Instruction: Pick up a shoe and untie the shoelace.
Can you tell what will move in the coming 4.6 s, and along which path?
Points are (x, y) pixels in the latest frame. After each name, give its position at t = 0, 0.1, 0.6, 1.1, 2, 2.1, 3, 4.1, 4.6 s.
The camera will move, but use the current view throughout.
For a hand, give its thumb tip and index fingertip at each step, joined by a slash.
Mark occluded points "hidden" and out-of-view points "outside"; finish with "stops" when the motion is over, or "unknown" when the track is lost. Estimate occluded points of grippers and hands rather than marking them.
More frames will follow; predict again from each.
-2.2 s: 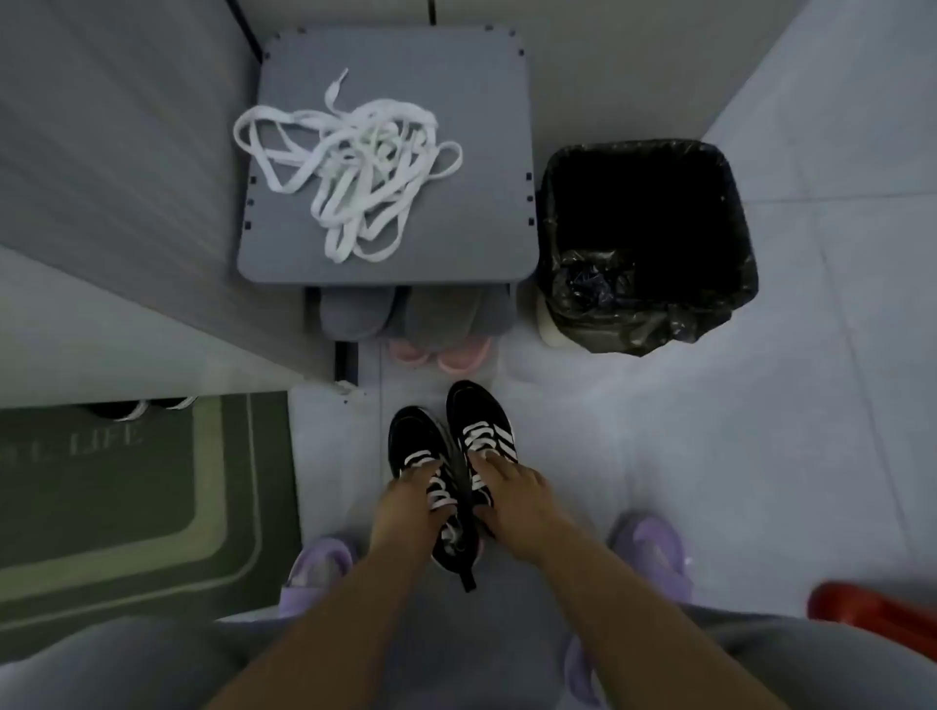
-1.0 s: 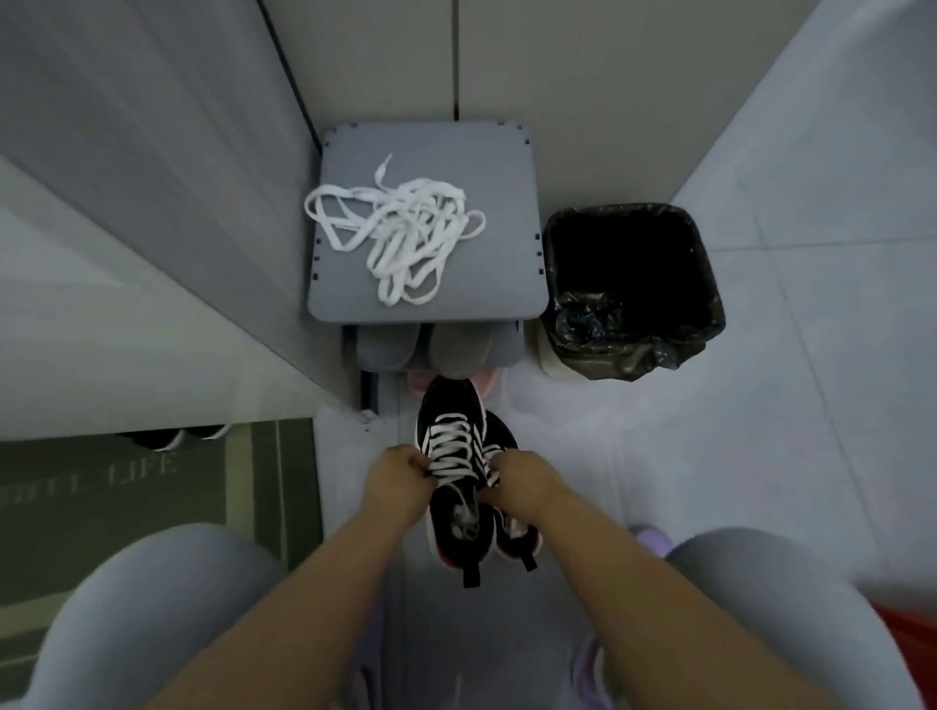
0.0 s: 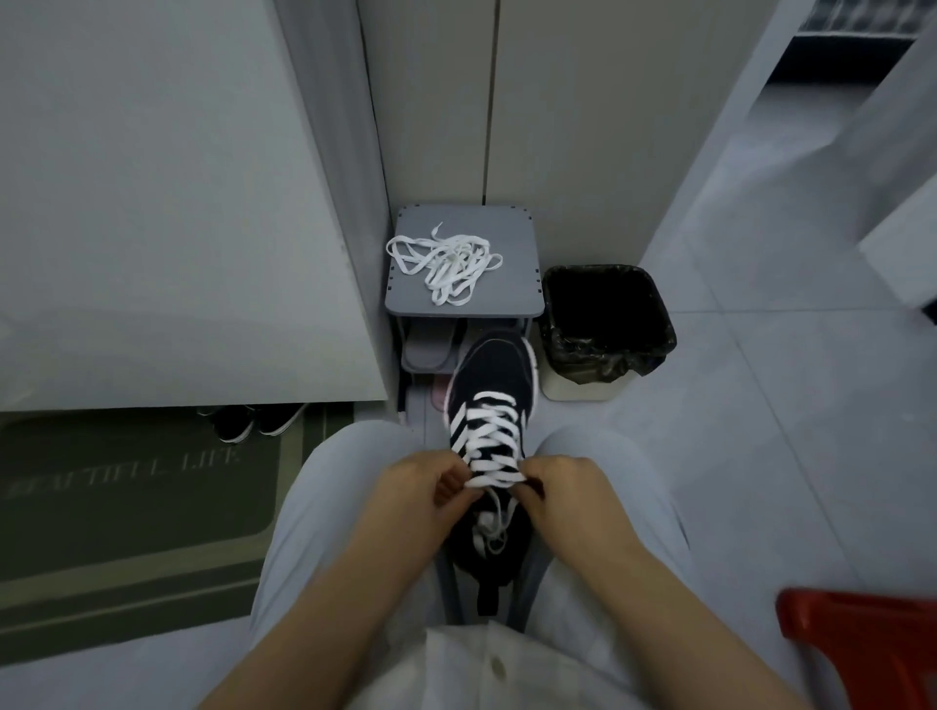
black sneaker with white stripes: (490, 451) (486, 456) (486, 461) (464, 470) (464, 470) (464, 470) (474, 473) (473, 484) (473, 484)
white shoelace: (493, 444) (486, 447) (480, 451) (458, 452) (460, 470) (464, 469) (475, 453) (469, 467) (470, 471)
left hand: (481, 489)/(475, 483) (475, 489)/(466, 496) (443, 466)/(443, 438) (337, 396)/(345, 366) (269, 367)/(274, 367) (409, 443)/(412, 436) (472, 473)/(463, 476) (398, 446)/(433, 430) (252, 337)/(269, 345)
right hand: (510, 470)/(512, 478) (505, 474)/(510, 484) (498, 489)/(529, 495) (499, 493)/(497, 480) (608, 408)/(594, 409) (580, 428)/(570, 426) (512, 436)/(518, 423) (540, 458)/(535, 453) (662, 352)/(680, 374)

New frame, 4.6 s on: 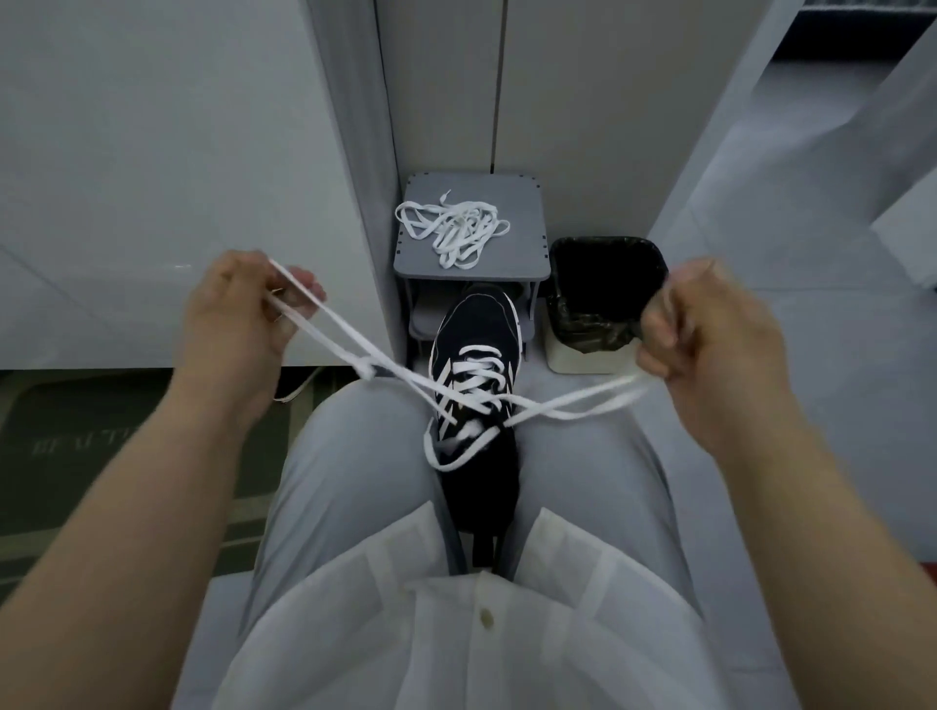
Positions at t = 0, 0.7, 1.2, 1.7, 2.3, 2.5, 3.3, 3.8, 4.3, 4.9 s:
white shoelace: (474, 395) (474, 386) (477, 389) (482, 402) (470, 402) (478, 401) (481, 398) (475, 394) (496, 389) (484, 387)
left hand: (268, 268)/(285, 272) (361, 342)/(374, 358) (452, 381)/(452, 392) (467, 390)/(463, 401) (372, 346)/(395, 340) (452, 402)/(469, 391) (461, 405)/(462, 396) (352, 291)/(356, 305) (478, 407)/(474, 373) (319, 305)/(360, 329)
right hand: (659, 274)/(675, 293) (629, 346)/(650, 351) (522, 376)/(505, 378) (476, 391)/(491, 405) (532, 389)/(530, 382) (507, 414)/(505, 405) (513, 426)/(512, 411) (548, 367)/(543, 373) (614, 317)/(608, 333) (575, 368)/(563, 369)

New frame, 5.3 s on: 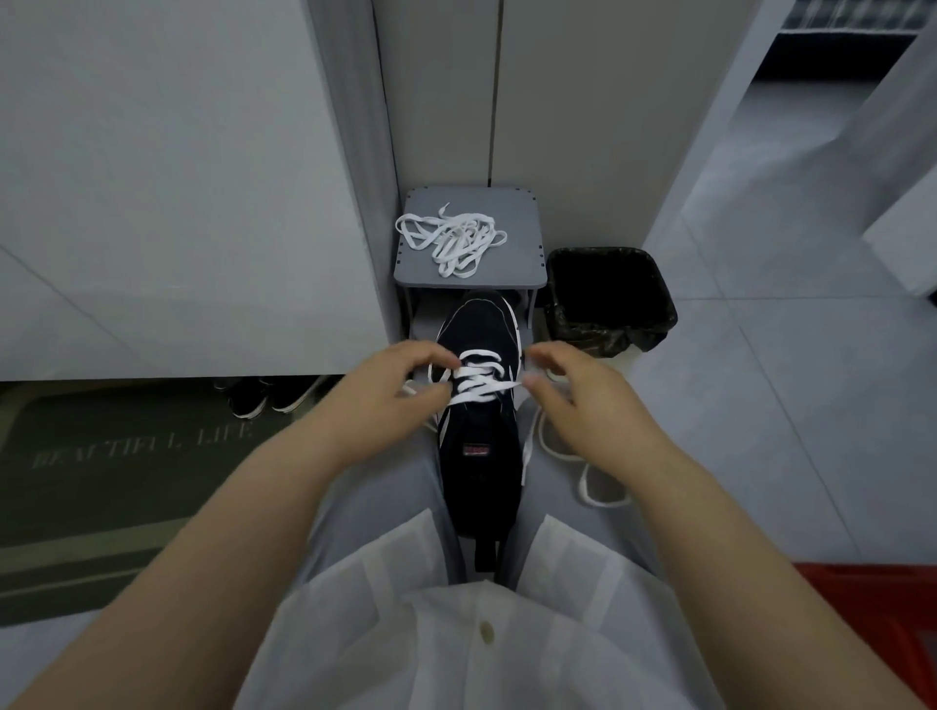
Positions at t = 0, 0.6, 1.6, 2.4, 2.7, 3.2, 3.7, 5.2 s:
left hand: (458, 388)/(464, 371) (464, 385)/(464, 385) (437, 370)/(431, 374) (427, 355)/(418, 356) (381, 294)/(385, 288) (359, 294)/(369, 309) (438, 392)/(428, 387) (469, 370)/(463, 368)
right hand: (521, 374)/(516, 351) (485, 380)/(496, 390) (581, 337)/(577, 341) (648, 288)/(648, 291) (533, 367)/(522, 369) (577, 317)/(577, 323) (520, 392)/(508, 386) (503, 360)/(502, 370)

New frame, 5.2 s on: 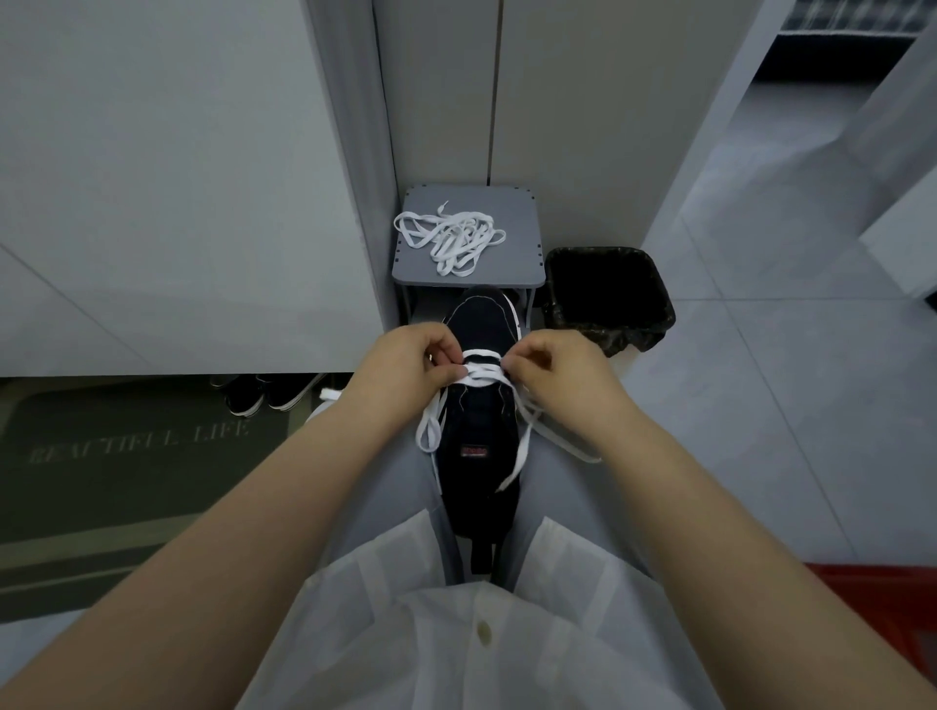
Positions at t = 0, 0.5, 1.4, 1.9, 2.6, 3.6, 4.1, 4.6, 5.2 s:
white shoelace: (480, 376) (476, 381) (468, 376) (471, 371) (458, 370) (472, 372) (461, 369) (476, 372) (478, 372)
left hand: (466, 369)/(461, 366) (459, 351)/(456, 358) (451, 343)/(437, 350) (442, 370)/(454, 350) (397, 298)/(417, 284) (455, 363)/(453, 366) (227, 232)/(232, 228) (432, 348)/(435, 353) (449, 365)/(441, 354)
right hand: (501, 359)/(500, 369) (486, 351)/(486, 361) (494, 361)/(506, 352) (516, 336)/(527, 340) (510, 361)/(502, 352) (511, 369)/(513, 369) (578, 320)/(584, 338) (540, 340)/(532, 353) (516, 378)/(498, 367)

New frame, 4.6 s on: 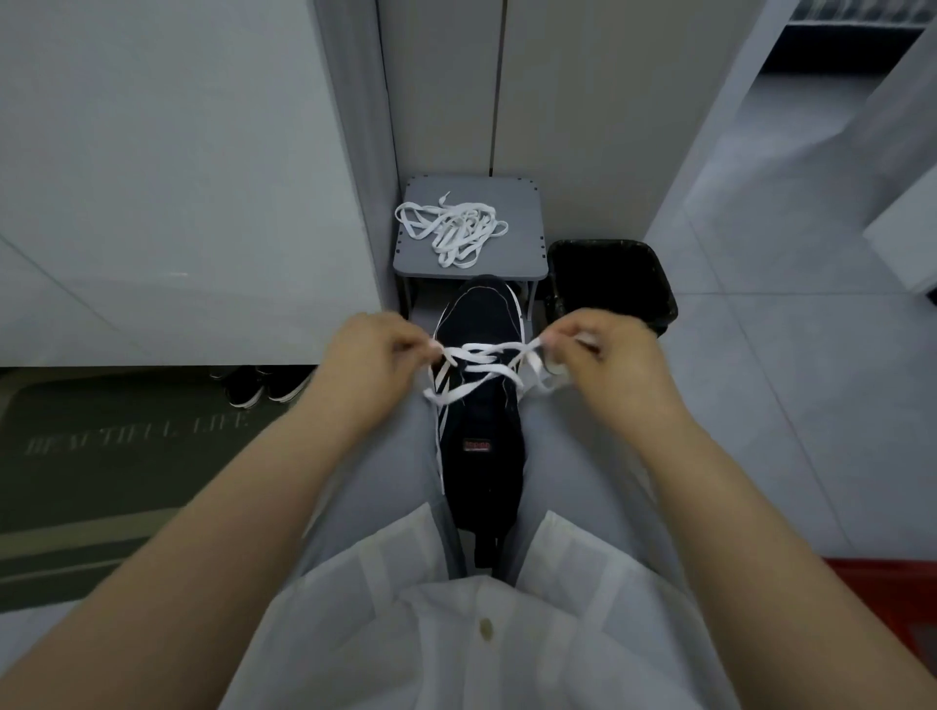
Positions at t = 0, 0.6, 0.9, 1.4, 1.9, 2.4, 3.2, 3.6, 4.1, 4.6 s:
black sneaker with white stripes: (480, 407) (485, 407) (484, 407) (484, 407) (487, 407) (485, 407) (487, 411) (487, 411) (494, 410) (500, 408)
white shoelace: (480, 365) (481, 365) (481, 363) (487, 356) (470, 365) (476, 362) (479, 330) (495, 340) (595, 234) (542, 211)
left hand: (436, 340)/(438, 345) (453, 357)/(445, 347) (429, 324)/(435, 339) (452, 376)/(449, 363) (473, 339)/(477, 328) (485, 348)/(493, 329) (446, 216)/(462, 258) (519, 216)/(527, 237) (530, 333)/(540, 362) (563, 73)/(551, 143)
right hand: (546, 333)/(537, 346) (520, 371)/(502, 360) (530, 350)/(522, 356) (540, 369)/(541, 374) (486, 343)/(490, 338) (498, 295)/(496, 302) (574, 317)/(571, 321) (507, 269)/(477, 298) (722, 40)/(671, 67) (569, 185)/(509, 204)

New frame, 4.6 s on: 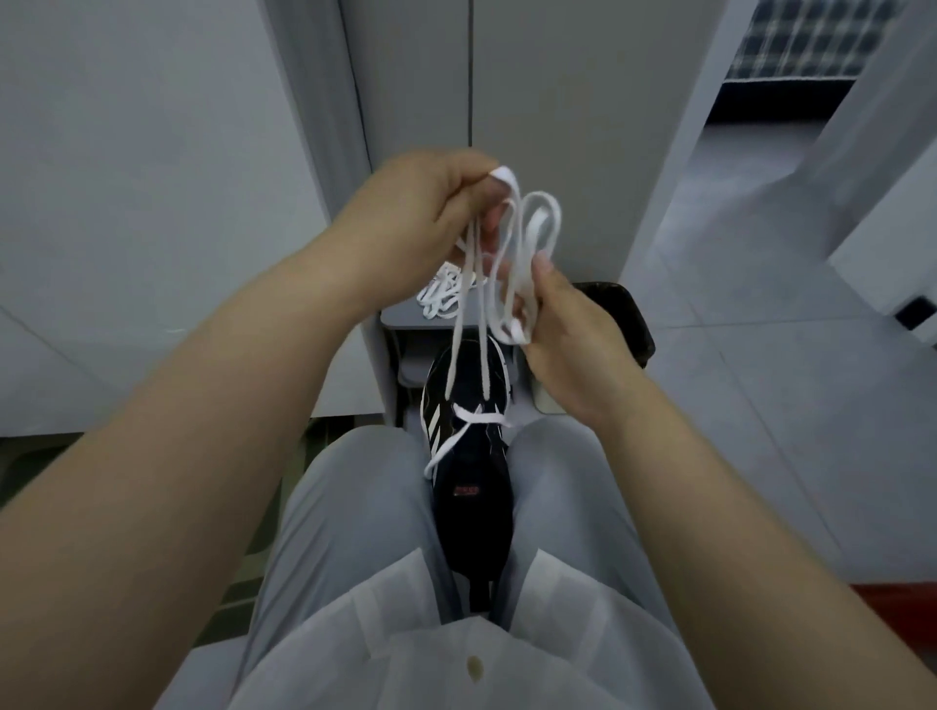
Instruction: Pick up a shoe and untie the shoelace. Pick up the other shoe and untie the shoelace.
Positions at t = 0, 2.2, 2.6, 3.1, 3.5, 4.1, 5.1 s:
black sneaker with white stripes: (470, 454) (476, 453) (456, 474) (452, 488) (450, 495) (449, 461) hidden
black sneaker with white stripes: hidden (507, 496) (507, 496) (507, 496) (507, 496) (502, 497) (447, 462)
white shoelace: (505, 271) (597, 364) (606, 356) (564, 346) (560, 354) (560, 354) hidden
left hand: (501, 171)/(497, 224) (434, 444)/(429, 435) (440, 463)/(433, 463) (441, 486)/(438, 485) (434, 502)/(430, 494) (484, 474)/(476, 466) (426, 504)/(424, 485)
right hand: (516, 256)/(467, 273) (597, 345)/(563, 346) (598, 339)/(590, 339) (590, 343)/(584, 338) (532, 480)/(537, 475) (519, 482)/(526, 493) (477, 501)/(488, 508)

